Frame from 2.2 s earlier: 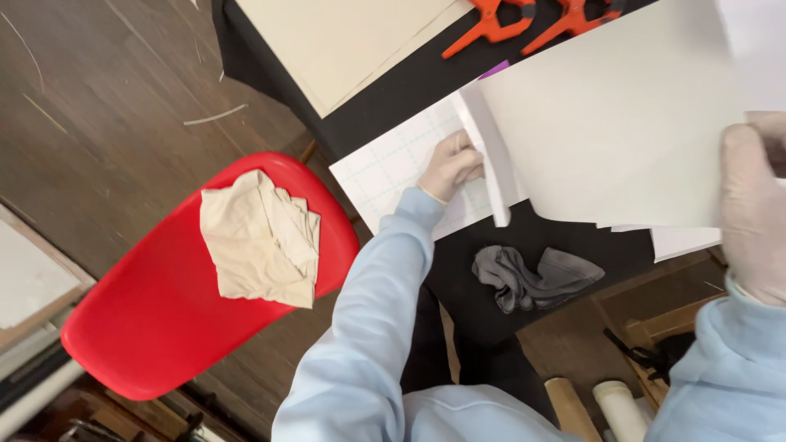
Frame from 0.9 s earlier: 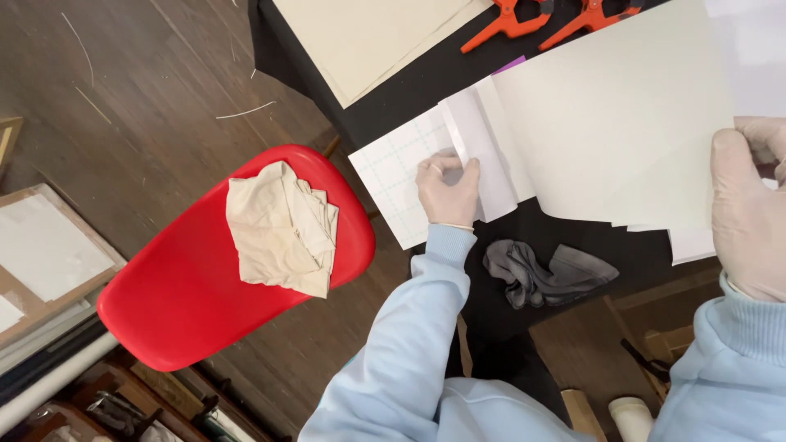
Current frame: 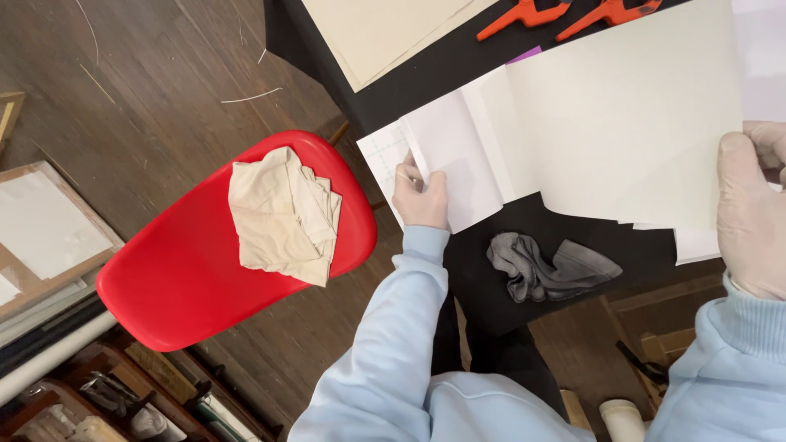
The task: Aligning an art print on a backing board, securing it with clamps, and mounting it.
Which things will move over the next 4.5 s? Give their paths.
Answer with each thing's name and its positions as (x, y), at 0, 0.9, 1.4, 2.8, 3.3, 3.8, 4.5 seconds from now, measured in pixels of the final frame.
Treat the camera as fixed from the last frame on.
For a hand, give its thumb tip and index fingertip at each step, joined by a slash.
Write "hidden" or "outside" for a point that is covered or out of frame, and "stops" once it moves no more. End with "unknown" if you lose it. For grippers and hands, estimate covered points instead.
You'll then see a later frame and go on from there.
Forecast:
white glossy release paper: (448, 162) (430, 167) (431, 168) (427, 184) (429, 190) (435, 190) (444, 197)
purple art print with white back: (626, 123) (616, 121) (619, 123) hidden hidden (628, 142) (626, 145)
left hand: (436, 172)/(424, 180) (420, 174)/(388, 166) (408, 182)/(399, 191) (389, 200)/(363, 179) (416, 194)/(375, 184) (414, 196)/(403, 150) (411, 189)/(408, 129)

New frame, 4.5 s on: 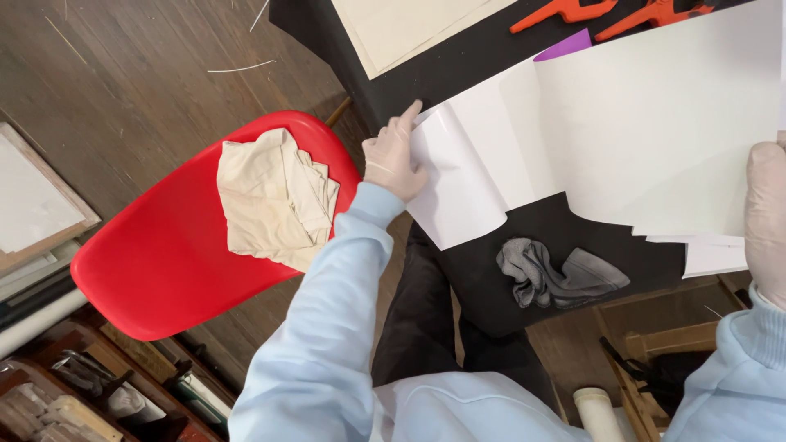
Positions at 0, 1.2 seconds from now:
left hand: (416, 169)/(415, 103) (395, 167)/(378, 169)

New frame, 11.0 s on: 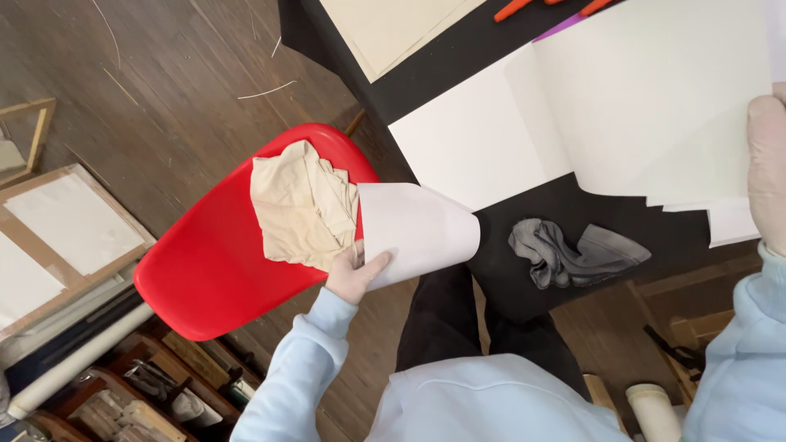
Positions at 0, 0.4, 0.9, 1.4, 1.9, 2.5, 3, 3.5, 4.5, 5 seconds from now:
white glossy release paper: (418, 230) (407, 239) (402, 249) (383, 277) (720, 56) (653, 23) (613, 34) outside outside outside
purple art print with white back: hidden (611, 91) (618, 71) (622, 42) hidden hidden (638, 17) (572, 47) (628, 32) outside
orange spring clamp: (516, 7) (516, 7) (516, 7) (516, 7) (516, 7) (516, 7) (516, 7) (516, 7) outside outside
orange spring clamp: (596, 6) (596, 6) (596, 6) (596, 6) (596, 6) (596, 6) (596, 6) (596, 6) outside outside
left hand: (387, 255)/(387, 241) (376, 271)/(374, 253) (373, 281)/(373, 265) (327, 265)/(335, 238) outside outside outside outside outside outside

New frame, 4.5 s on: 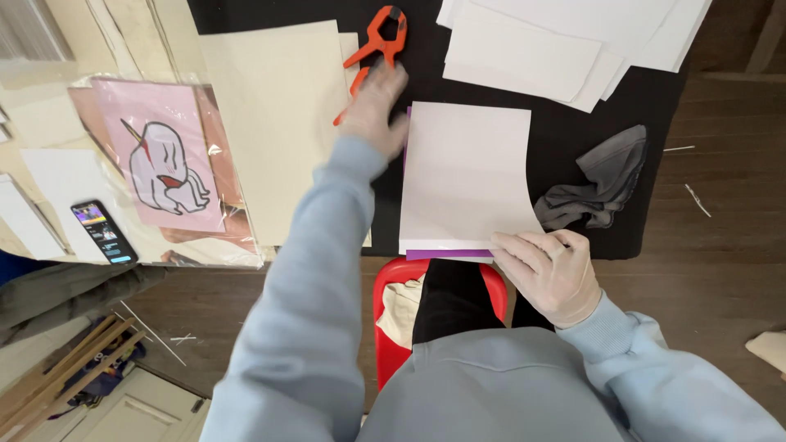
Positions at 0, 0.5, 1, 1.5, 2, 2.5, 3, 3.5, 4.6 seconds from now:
white glossy release paper: (467, 176) (468, 176) (462, 178) (464, 174) (481, 181) (480, 174) (481, 182) (472, 190) (466, 193)
purple art print with white back: (452, 253) (409, 145) (405, 129) (419, 255) (422, 208) (422, 187) (420, 185) (414, 185) (410, 190)
grey cloth: (602, 180) (602, 180) (602, 180) (602, 180) (602, 180) (602, 180) (602, 183) (663, 165) (653, 173)
orange spring clamp: (357, 86) (385, 110) stops
left hand: (402, 118)/(401, 69) (435, 240)/(453, 220) (438, 248)/(451, 228) (481, 291)/(469, 264) (472, 254)/(484, 254) (476, 254)/(490, 263) (466, 264)/(483, 260) (461, 272)/(477, 268) (457, 280)/(472, 282)
right hand: (507, 260)/(497, 247) (506, 259)/(495, 248) (501, 258)/(500, 248) (495, 270)/(488, 258) (511, 273)/(506, 266) (530, 283)/(532, 260) (623, 218)/(633, 179) (692, 169)/(677, 171) (693, 183)/(685, 147)

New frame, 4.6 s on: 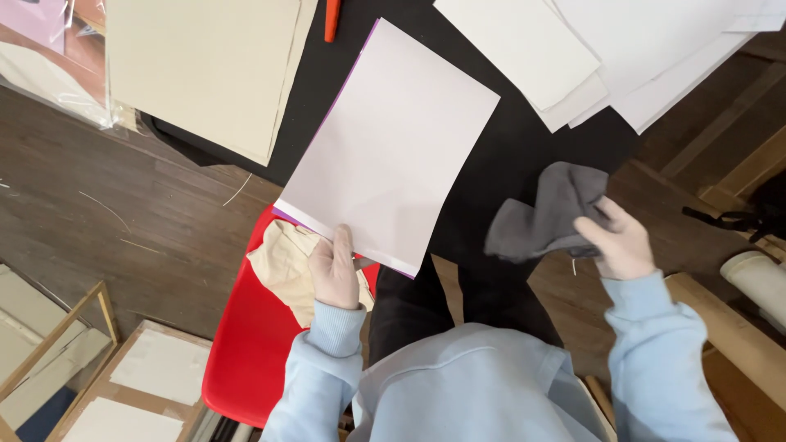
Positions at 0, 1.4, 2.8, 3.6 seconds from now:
grey cloth: (550, 215) (527, 202) (441, 94) (416, 55)
left hand: (340, 229)/(355, 238) (344, 225)/(361, 224) (346, 223)/(362, 231) (349, 225)/(356, 248)
right hand: (579, 223)/(587, 192) (527, 218)/(535, 192) (455, 127)/(430, 100) (430, 90)/(403, 64)

